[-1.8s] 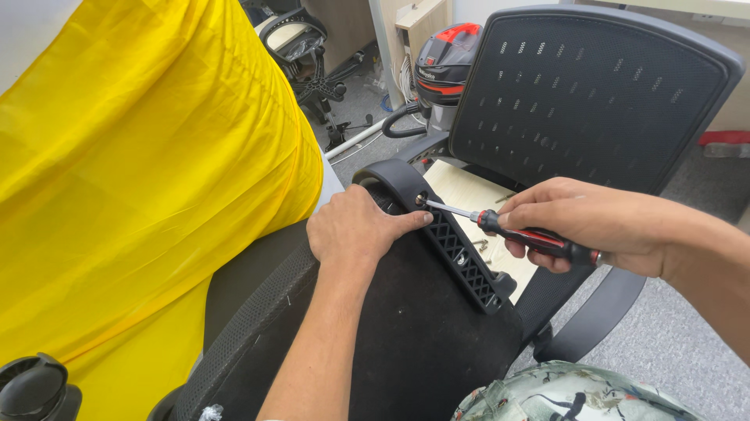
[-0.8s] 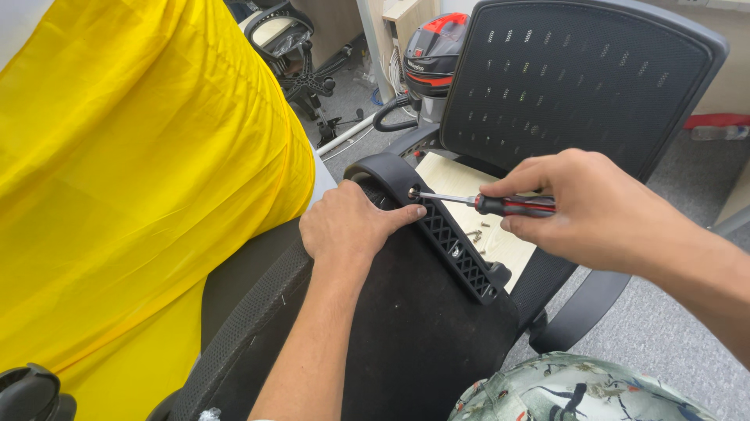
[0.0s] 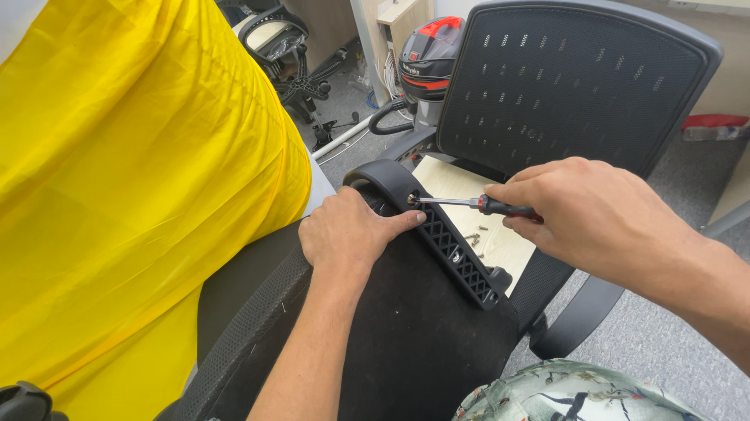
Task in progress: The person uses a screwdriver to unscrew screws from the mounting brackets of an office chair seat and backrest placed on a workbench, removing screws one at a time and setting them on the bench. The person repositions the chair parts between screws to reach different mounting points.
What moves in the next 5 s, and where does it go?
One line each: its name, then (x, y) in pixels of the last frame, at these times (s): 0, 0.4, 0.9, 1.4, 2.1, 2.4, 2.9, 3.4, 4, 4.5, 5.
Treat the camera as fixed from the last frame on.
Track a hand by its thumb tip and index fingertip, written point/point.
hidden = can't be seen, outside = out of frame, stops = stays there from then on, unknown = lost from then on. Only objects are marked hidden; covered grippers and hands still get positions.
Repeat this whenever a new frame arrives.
red and black screwdriver: (502, 207) (502, 212) (503, 217) (509, 219) (522, 251) (528, 254) (532, 264) (530, 261) (532, 245) (528, 272) (518, 265)
round-headed metal screw: (412, 199) (413, 198) (413, 198) (415, 199) (422, 206) (426, 209) (427, 214) (428, 220) (425, 220) (425, 221) (419, 213)
right hand: (492, 222)/(481, 189) (505, 224)/(505, 202) (500, 234)/(494, 202) (511, 241)/(495, 200) (542, 233)/(510, 261) (525, 246)/(531, 269) (539, 249)/(521, 270) (536, 277)/(534, 265) (538, 260)/(530, 243) (526, 267)/(520, 282) (522, 248)/(513, 277)

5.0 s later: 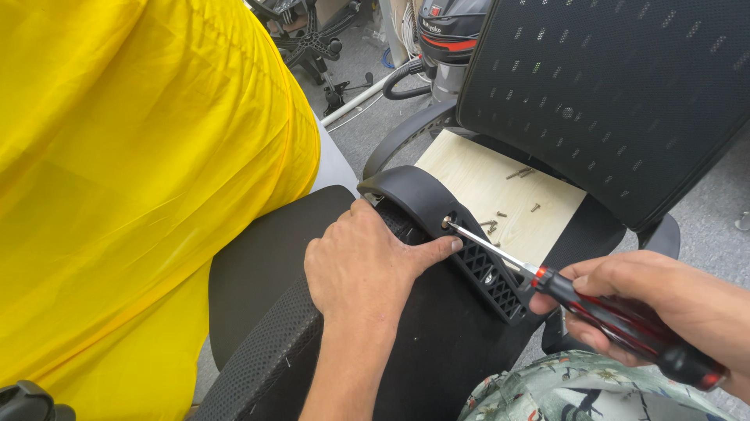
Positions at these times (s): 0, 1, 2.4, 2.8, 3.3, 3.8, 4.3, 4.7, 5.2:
red and black screwdriver: (565, 292) (536, 282) (549, 283) (555, 277) (569, 280) (554, 276) (563, 272) (551, 274) (560, 258)
right hand: (572, 274)/(556, 303) (543, 265)/(535, 296) (548, 258)/(537, 292) (561, 254)/(541, 279) (569, 256)/(541, 294) (561, 253)/(543, 276) (551, 246)/(526, 267) (537, 248)/(512, 268) (534, 271)/(496, 245)

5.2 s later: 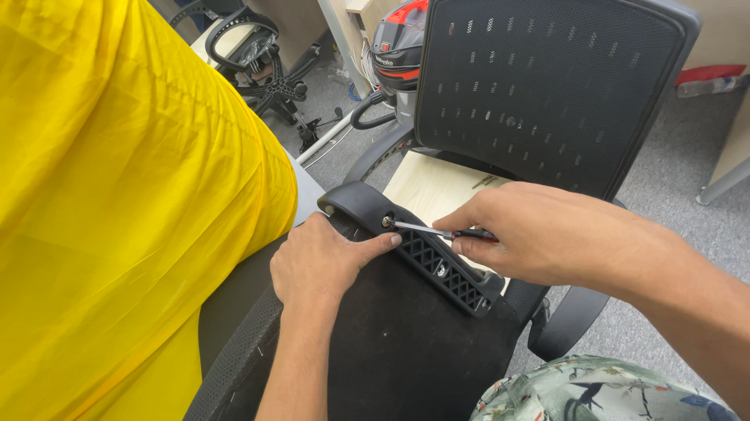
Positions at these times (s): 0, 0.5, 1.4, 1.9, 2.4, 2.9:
red and black screwdriver: (473, 235) (476, 232) (467, 246) (474, 233) (471, 252) (475, 231)
left hand: (399, 245)/(328, 250) (398, 244)/(328, 250) (399, 244)/(328, 244) (399, 243)/(327, 244) (390, 235)/(312, 218) (389, 237)/(327, 179)
right hand: (452, 248)/(425, 233) (460, 250)/(454, 209) (465, 264)/(479, 251) (478, 253)/(487, 236) (461, 265)/(473, 253) (473, 247)/(486, 228)

